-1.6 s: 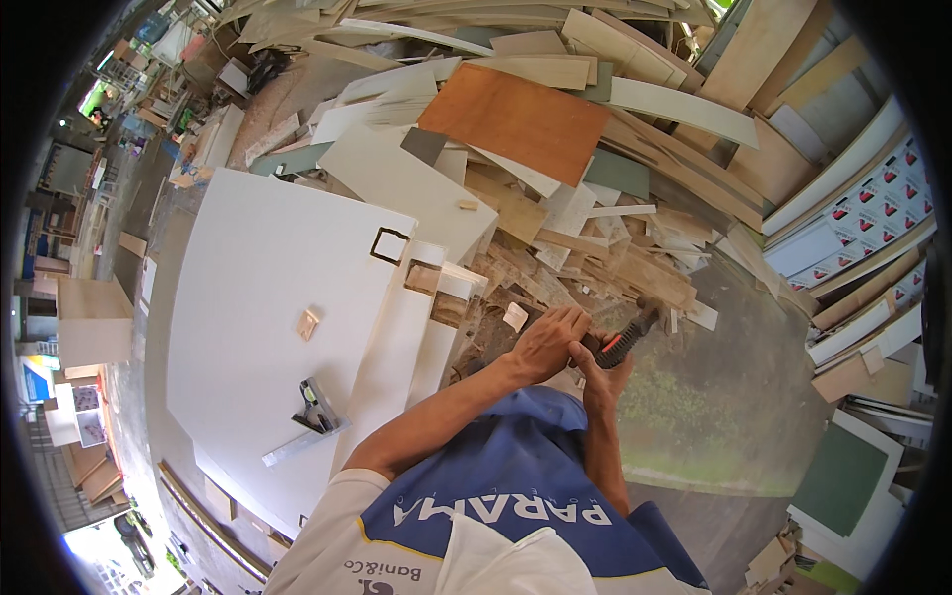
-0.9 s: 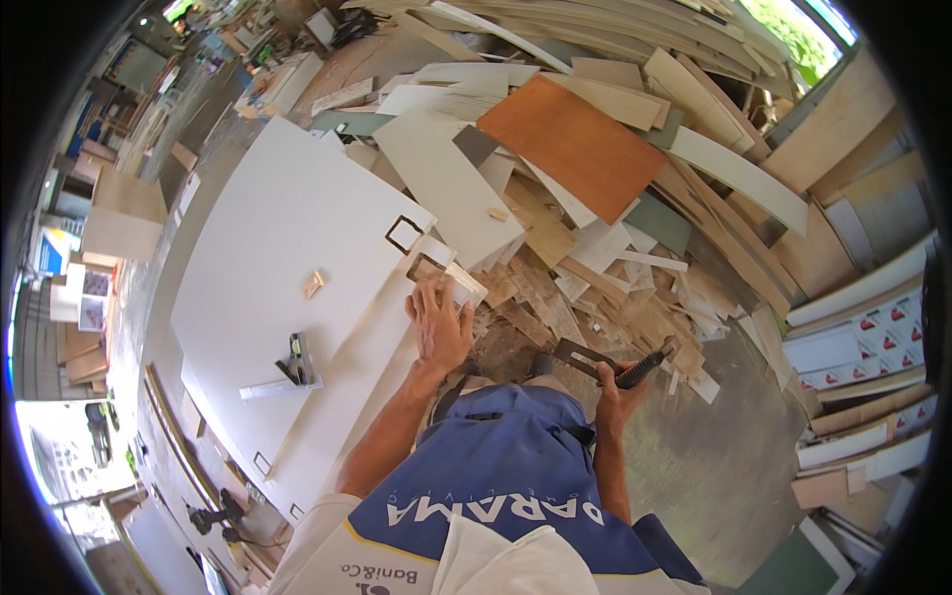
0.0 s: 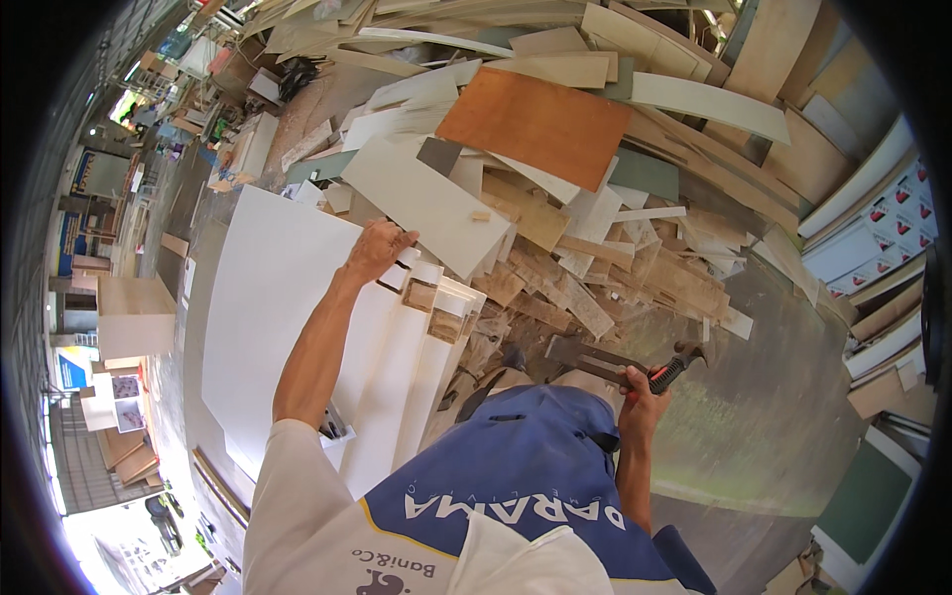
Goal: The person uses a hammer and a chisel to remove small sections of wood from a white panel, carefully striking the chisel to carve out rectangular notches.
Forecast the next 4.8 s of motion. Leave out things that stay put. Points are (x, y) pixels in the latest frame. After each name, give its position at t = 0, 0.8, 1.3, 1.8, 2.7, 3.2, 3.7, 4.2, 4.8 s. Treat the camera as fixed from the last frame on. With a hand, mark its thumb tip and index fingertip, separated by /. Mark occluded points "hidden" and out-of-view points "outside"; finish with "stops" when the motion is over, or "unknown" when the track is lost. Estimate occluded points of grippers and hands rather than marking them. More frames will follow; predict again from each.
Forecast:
claw hammer with black and red handle: (668, 373) (615, 375) (551, 253) (479, 203) (555, 215) (604, 295) (590, 293) (588, 287) (621, 358)
flat dark chisel blade: (592, 360) (563, 369) (509, 214) (420, 223) (471, 225) (508, 281) (501, 286) (500, 283) (508, 286)
large white panel: (290, 327) (295, 337) (332, 349) (296, 376) (319, 327) stops
left hand: (419, 236)/(393, 247) (408, 324)/(386, 286) (286, 493)/(289, 506) (321, 513)/(316, 517) (312, 487)/(294, 492) (537, 302)/(564, 266) (526, 294)/(552, 264) (519, 292)/(551, 260) (514, 296)/(555, 264)
right hand: (633, 367)/(649, 368) (581, 374)/(598, 370) (542, 243)/(533, 246) (459, 212)/(463, 210) (523, 222)/(537, 218) (569, 294)/(584, 295) (556, 291)/(570, 296) (556, 286)/(567, 289) (577, 347)/(589, 346)

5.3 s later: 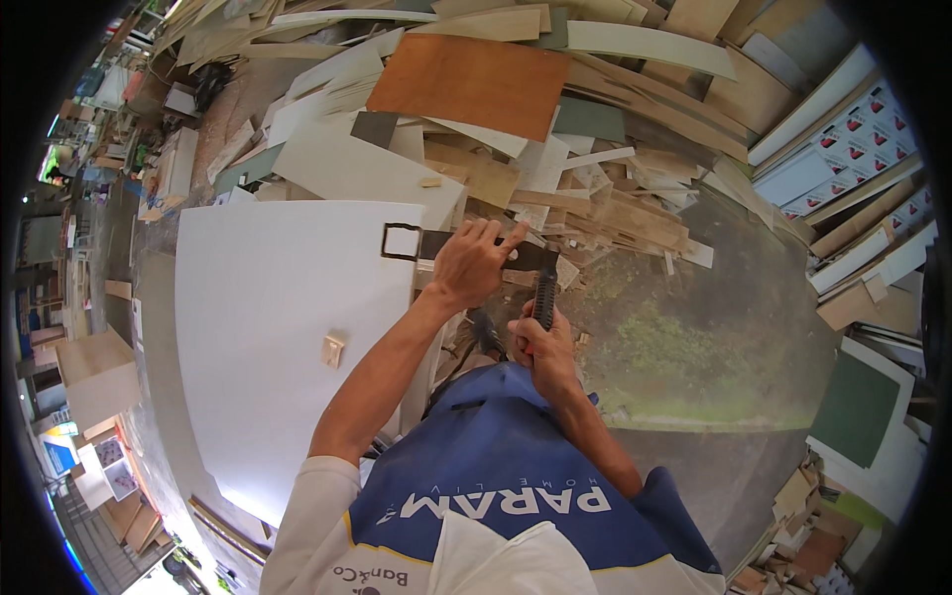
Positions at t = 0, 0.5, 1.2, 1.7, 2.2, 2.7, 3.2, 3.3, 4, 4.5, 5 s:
claw hammer with black and red handle: (544, 300) (617, 307) (616, 311) (569, 297) (612, 290) (621, 314) (611, 311) (612, 313) (628, 294) (549, 288) (602, 295)
right hand: (528, 312)/(543, 310) (595, 307)/(602, 311) (595, 312)/(601, 317) (552, 300)/(562, 300) (588, 299)/(597, 297) (600, 324)/(606, 320) (592, 326)/(596, 318) (592, 327)/(597, 320) (590, 307)/(599, 298) (536, 316)/(547, 305) (552, 306)/(567, 300)

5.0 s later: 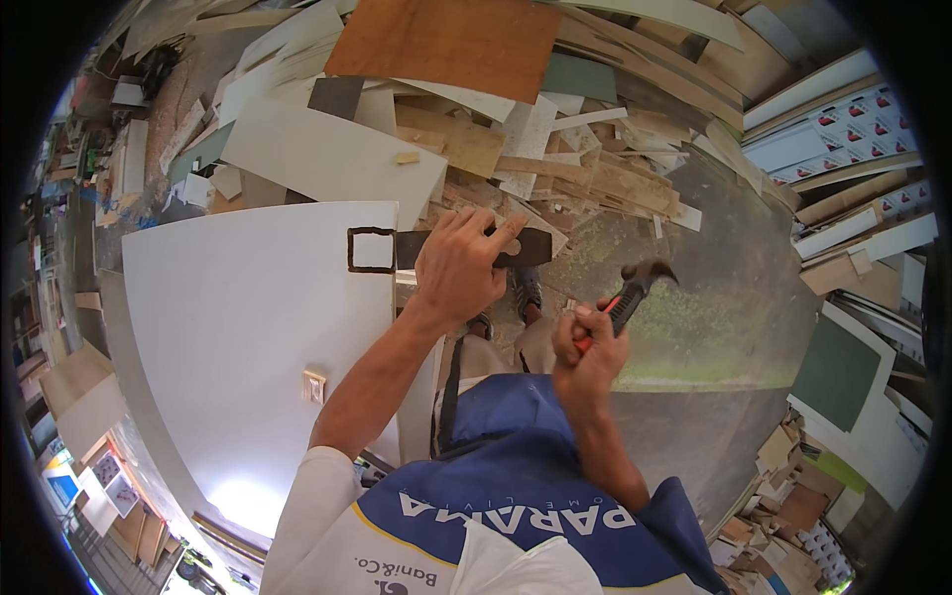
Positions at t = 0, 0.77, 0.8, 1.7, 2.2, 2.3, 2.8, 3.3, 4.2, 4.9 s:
claw hammer with black and red handle: (622, 305) (543, 312) (545, 309) (534, 302) (600, 305) (524, 299) (538, 284) (524, 284) (563, 272) (595, 297)
flat dark chisel blade: (473, 248) (463, 250) (462, 248) (458, 247) (456, 239) (450, 241) (447, 241) (445, 239) (477, 231) (471, 237)
left hand: (493, 263)/(520, 216) (487, 263)/(513, 221) (487, 263)/(513, 221) (481, 255)/(509, 210) (475, 253)/(501, 208) (475, 258)/(495, 212) (472, 256)/(488, 208) (468, 251)/(487, 205) (508, 255)/(520, 232) (524, 259)/(541, 203)
right hand: (566, 318)/(581, 308) (510, 348)/(520, 335) (522, 343)/(533, 331) (532, 327)/(546, 315) (536, 310)/(552, 305) (514, 323)/(529, 314) (503, 321)/(515, 312) (491, 323)/(506, 313) (540, 292)/(548, 293) (571, 299)/(578, 312)

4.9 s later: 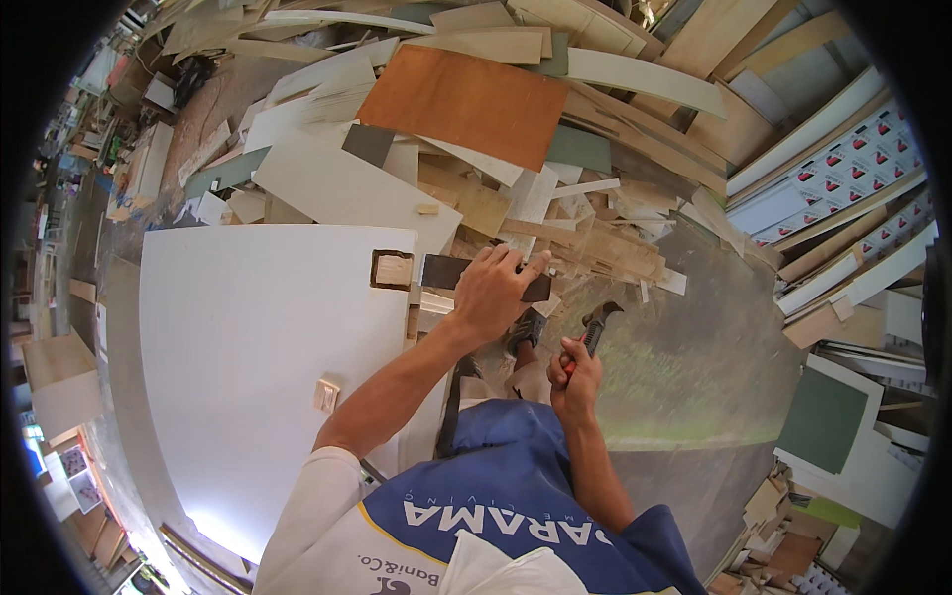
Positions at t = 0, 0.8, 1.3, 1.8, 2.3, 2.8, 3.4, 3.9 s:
claw hammer with black and red handle: (589, 338) (587, 334) (573, 310) (589, 319) (592, 317) (533, 327) (531, 320) (522, 324)
flat dark chisel blade: (485, 278) (477, 278) (475, 277) (477, 277) (472, 278) (462, 275) stops
left hand: (529, 301)/(547, 252) (521, 293)/(536, 244) (510, 289)/(529, 247) (511, 288)/(528, 246) (505, 287)/(525, 247) (496, 285)/(519, 246) (497, 288)/(511, 247) (484, 289)/(508, 246)
right hand: (568, 339)/(574, 351) (566, 341)/(574, 342) (549, 348)/(558, 334) (556, 333)/(567, 326) (556, 337)/(566, 328) (514, 356)/(525, 346) (519, 348)/(529, 338) (509, 344)/(524, 335)

